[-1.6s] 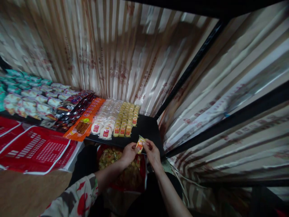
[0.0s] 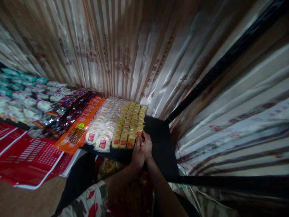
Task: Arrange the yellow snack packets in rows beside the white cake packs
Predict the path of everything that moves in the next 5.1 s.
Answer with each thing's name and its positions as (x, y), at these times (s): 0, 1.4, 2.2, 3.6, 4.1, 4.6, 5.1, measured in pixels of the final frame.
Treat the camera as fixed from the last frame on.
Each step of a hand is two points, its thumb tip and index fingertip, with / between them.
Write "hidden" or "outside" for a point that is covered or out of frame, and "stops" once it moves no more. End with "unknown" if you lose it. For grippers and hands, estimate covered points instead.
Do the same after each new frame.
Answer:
yellow snack packet: hidden hidden (128, 194) (142, 165) (144, 151) (141, 140) (140, 135)
left hand: (142, 144)/(140, 137) (134, 202)/(134, 201) (127, 191)/(131, 192) (144, 170)/(141, 170) (145, 161)/(145, 155) (145, 154)/(141, 141) (141, 148)/(139, 141)
right hand: (140, 136)/(140, 131) (137, 196)/(133, 191) (139, 201)/(136, 186) (148, 174)/(152, 165) (148, 162)/(146, 154) (146, 146)/(143, 144) (141, 141)/(142, 139)

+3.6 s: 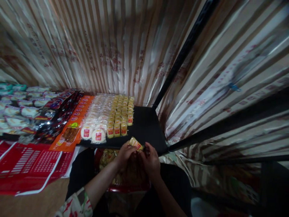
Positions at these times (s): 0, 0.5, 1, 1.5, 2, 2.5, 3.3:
yellow snack packet: (136, 145) (136, 133) (133, 126) (132, 123) stops
left hand: (138, 148)/(136, 148) (138, 140)/(138, 136) (138, 136)/(133, 127) (134, 132)/(132, 127) stops
right hand: (142, 150)/(145, 144) (140, 141)/(138, 135) (138, 130)/(135, 129) (133, 127)/(134, 125) (133, 125)/(134, 123) (138, 121)/(137, 118) (137, 111)/(132, 109)

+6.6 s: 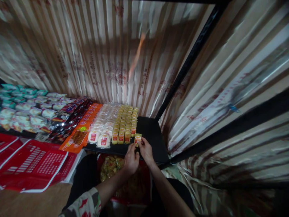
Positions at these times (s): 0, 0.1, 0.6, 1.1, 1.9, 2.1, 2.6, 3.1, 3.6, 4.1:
yellow snack packet: (138, 139) (138, 137) (135, 135) stops
yellow snack packet: hidden hidden hidden hidden hidden hidden hidden hidden (139, 171) (143, 161)
left hand: (136, 153)/(137, 144) (137, 151)/(137, 143) (134, 147)/(134, 140) (134, 147)/(135, 140) (134, 149)/(137, 145) (133, 158)/(137, 157) (130, 174)/(132, 170) unknown

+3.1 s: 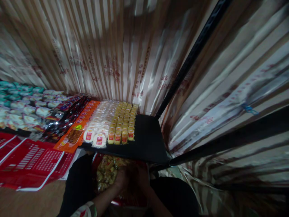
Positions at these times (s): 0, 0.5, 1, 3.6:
yellow snack packet: hidden (135, 173) (139, 163) hidden
right hand: (137, 171)/(133, 167) (139, 175)/(138, 173) (145, 162)/(144, 155) unknown

